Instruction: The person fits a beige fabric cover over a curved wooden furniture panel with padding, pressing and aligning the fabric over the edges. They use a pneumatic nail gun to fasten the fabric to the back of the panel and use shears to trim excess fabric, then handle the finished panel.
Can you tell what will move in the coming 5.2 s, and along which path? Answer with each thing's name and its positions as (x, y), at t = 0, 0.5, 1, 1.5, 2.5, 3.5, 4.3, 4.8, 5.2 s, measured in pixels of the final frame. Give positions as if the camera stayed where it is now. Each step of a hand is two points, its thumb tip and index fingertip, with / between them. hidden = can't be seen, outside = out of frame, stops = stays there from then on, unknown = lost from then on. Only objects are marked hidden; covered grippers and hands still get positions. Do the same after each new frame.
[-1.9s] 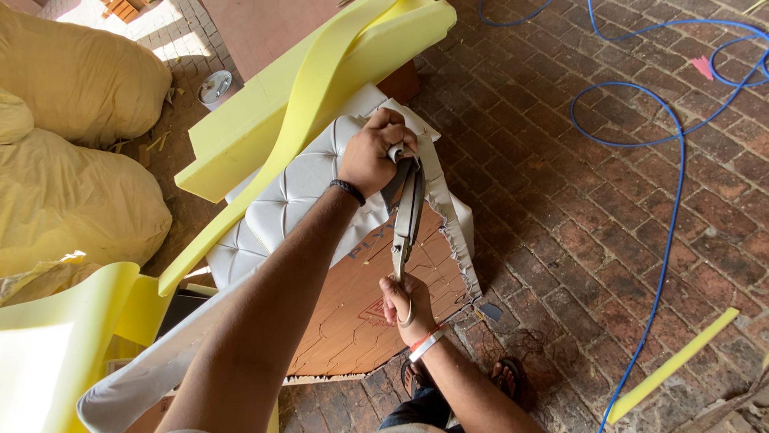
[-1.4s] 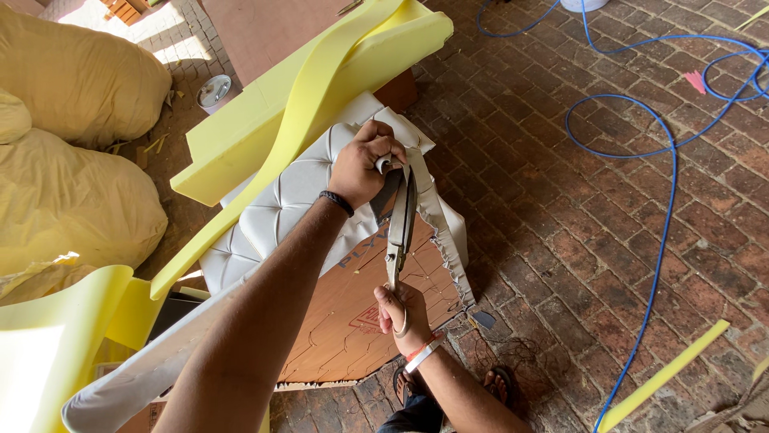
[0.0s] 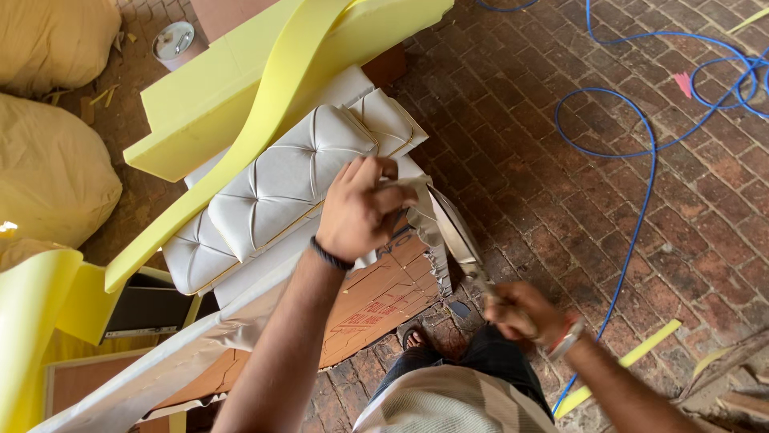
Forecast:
large metal shears: (472, 267) (481, 185) (445, 184) (416, 168) (368, 232) (258, 347) (260, 382) (259, 376) (247, 343)
small beige fabric scrap: hidden hidden hidden (350, 227) (343, 295) hidden hidden hidden hidden
left hand: (401, 207)/(411, 199) (419, 194)/(390, 206) (377, 207)/(375, 204) (378, 208)/(374, 207) (362, 289)/(356, 282) (145, 426)/outside (54, 387)/(43, 351) (124, 378)/(121, 365) (102, 369)/(102, 358)
right hand: (491, 311)/(496, 317) (532, 194)/(539, 187) (487, 174)/(490, 175) (462, 151)/(460, 151) (416, 231)/(422, 222) (292, 358)/(312, 354) (265, 417)/(285, 398) (263, 402)/(283, 391) (261, 365)/(282, 354)

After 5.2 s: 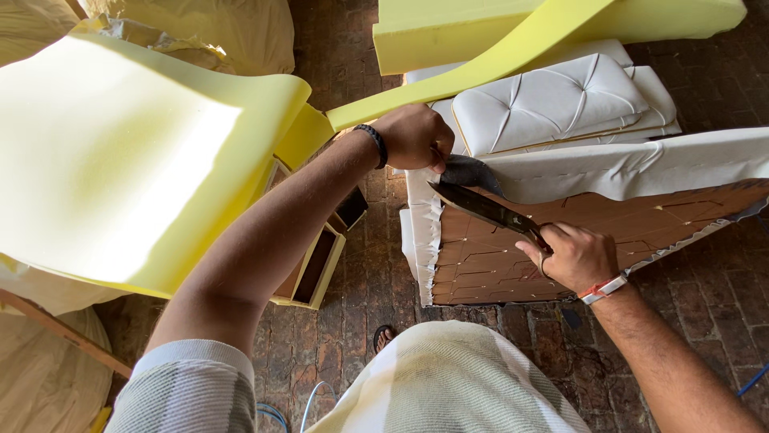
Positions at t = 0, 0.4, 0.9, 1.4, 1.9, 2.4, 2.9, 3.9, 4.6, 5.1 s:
large metal shears: (517, 221) (511, 214) (505, 221) (488, 239) (459, 268) (402, 217) (395, 199) (415, 225) (614, 283) outside
left hand: (441, 171)/(441, 162) (439, 169)/(440, 159) (446, 170)/(448, 159) (440, 169)/(438, 161) (401, 178)/(389, 160) (394, 174)/(392, 165) (396, 179)/(394, 176) (356, 168)/(345, 140) (547, 253)/(569, 247) (529, 409)/(544, 419)
right hand: (522, 246)/(552, 246) (517, 239)/(545, 235) (511, 249)/(539, 245) (491, 277)/(519, 276) (476, 318)/(485, 323) (400, 277)/(388, 282) (393, 255)/(383, 266) (415, 273)/(402, 287) (583, 314)/(550, 316) outside

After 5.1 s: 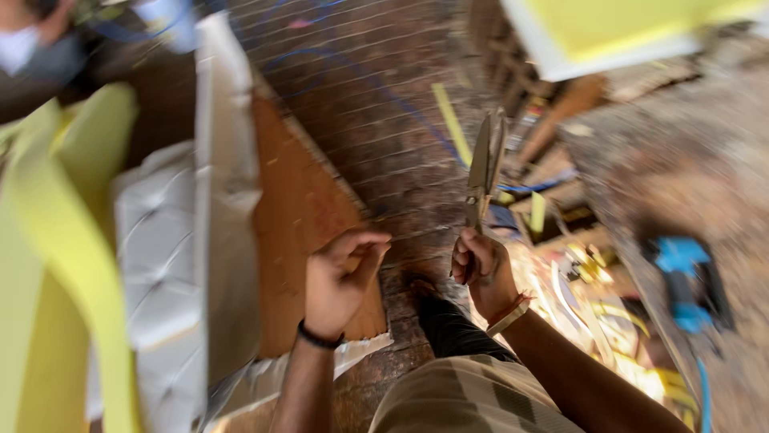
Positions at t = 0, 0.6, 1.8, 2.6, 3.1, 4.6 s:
large metal shears: (477, 195) (741, 333) outside stops
fabric-covered wooden panel: (282, 223) (282, 223) (282, 223) (295, 200) (281, 188) (310, 219)
left hand: (377, 249)/(382, 238) (542, 321)/(549, 312) (428, 304)/(425, 282) (242, 363)/(218, 335) (236, 336)/(229, 325) (278, 365)/(280, 360)
right hand: (468, 233)/(464, 251) (686, 337)/(677, 348) (499, 282)/(496, 265) (281, 341)/(222, 338) (210, 301)/(187, 313) (303, 322)/(298, 320)

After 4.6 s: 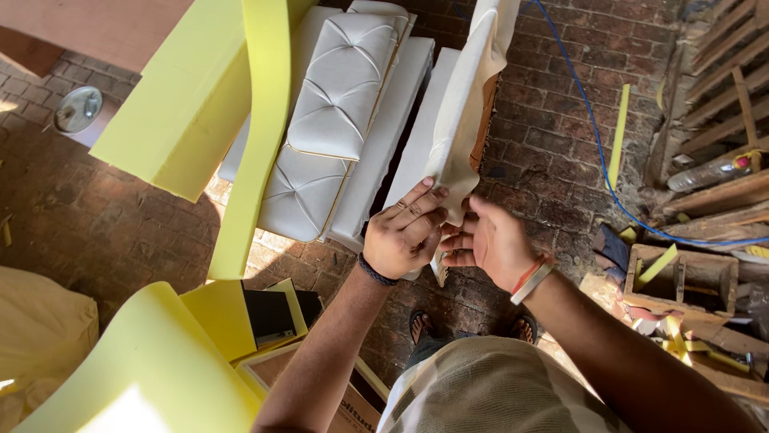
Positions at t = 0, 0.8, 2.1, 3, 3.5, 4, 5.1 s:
blue pneumatic nail gun: outside outside outside (672, 248) (500, 178) (504, 190) (547, 222)
fabric-covered wooden panel: (463, 138) (470, 136) (478, 159) (485, 140) (476, 110) (477, 118) (477, 132)
left hand: (434, 220)/(442, 216) (449, 164)/(450, 129) (404, 214)/(387, 163) (447, 199)/(424, 158) (435, 195)/(415, 148) (437, 202)/(421, 152) (453, 185)/(421, 126)
right hand: (472, 201)/(452, 201) (474, 171)/(459, 181) (728, 336)/(763, 336) (630, 265)/(636, 259) (479, 194)/(481, 181) (483, 207)/(482, 193) (518, 238)/(525, 227)

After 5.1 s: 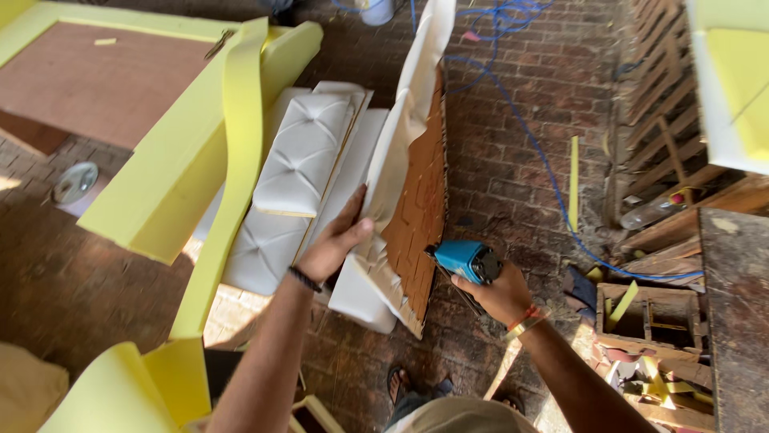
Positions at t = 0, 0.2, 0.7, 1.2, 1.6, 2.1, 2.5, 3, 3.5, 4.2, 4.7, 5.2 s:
blue pneumatic nail gun: (465, 262) (507, 272) (633, 320) outside outside outside stops
fabric-covered wooden panel: (406, 186) (412, 190) (450, 215) (518, 274) (581, 312) (638, 318) (686, 304) (733, 320) (692, 318) (698, 316) (651, 321) (658, 324)
left hand: (382, 233)/(358, 184) (407, 179)/(375, 136) (392, 232)/(386, 176) (426, 270)/(444, 215) (482, 311)/(493, 251) (659, 267)/(657, 226) outside outside outside outside outside outside
right hand: (455, 280)/(464, 270) (492, 288)/(503, 290) (610, 337)/(625, 317) (725, 411)/outside outside outside outside outside outside outside outside outside

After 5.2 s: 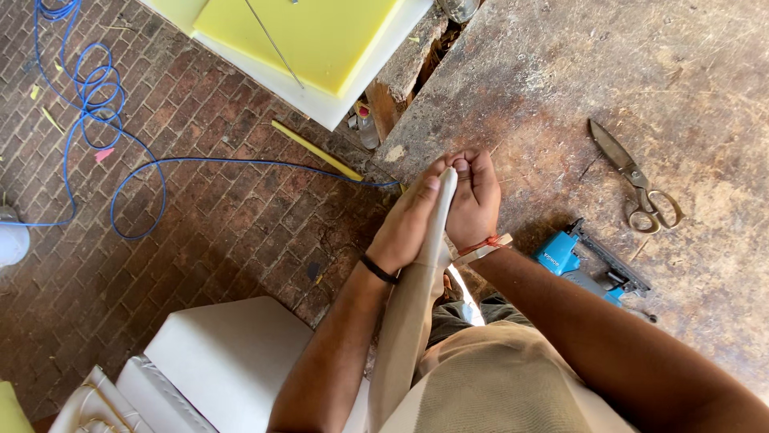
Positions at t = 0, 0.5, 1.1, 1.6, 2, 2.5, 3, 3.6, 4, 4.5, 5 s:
blue pneumatic nail gun: (585, 265) (585, 265) (585, 265) (569, 254) (553, 239) (440, 176) (415, 201) (428, 224) (438, 212) (443, 197) (497, 183)
fabric-covered wooden panel: (408, 307) (391, 329) (375, 322) (376, 316) (381, 306) (369, 311) (367, 316) (365, 323) (369, 319) (367, 310) (356, 312)
left hand: (429, 178)/(439, 158) (416, 173)/(405, 151) (366, 172)/(343, 170) (333, 164)/(303, 166) (331, 163)/(300, 163) (336, 161)/(314, 161) (340, 158)/(325, 157) (346, 157)/(330, 153) (347, 155)/(334, 152) (344, 140)/(333, 152) (316, 137)/(295, 149)
right hand: (458, 159)/(452, 163) (419, 152)/(413, 157) (366, 169)/(366, 192) (507, 253)/(518, 247) (519, 258)/(535, 230) (391, 200)/(393, 181) (390, 220)/(397, 206) (393, 240)/(394, 220) (400, 224)/(400, 206) (416, 212)/(414, 198) (482, 205)/(495, 185)

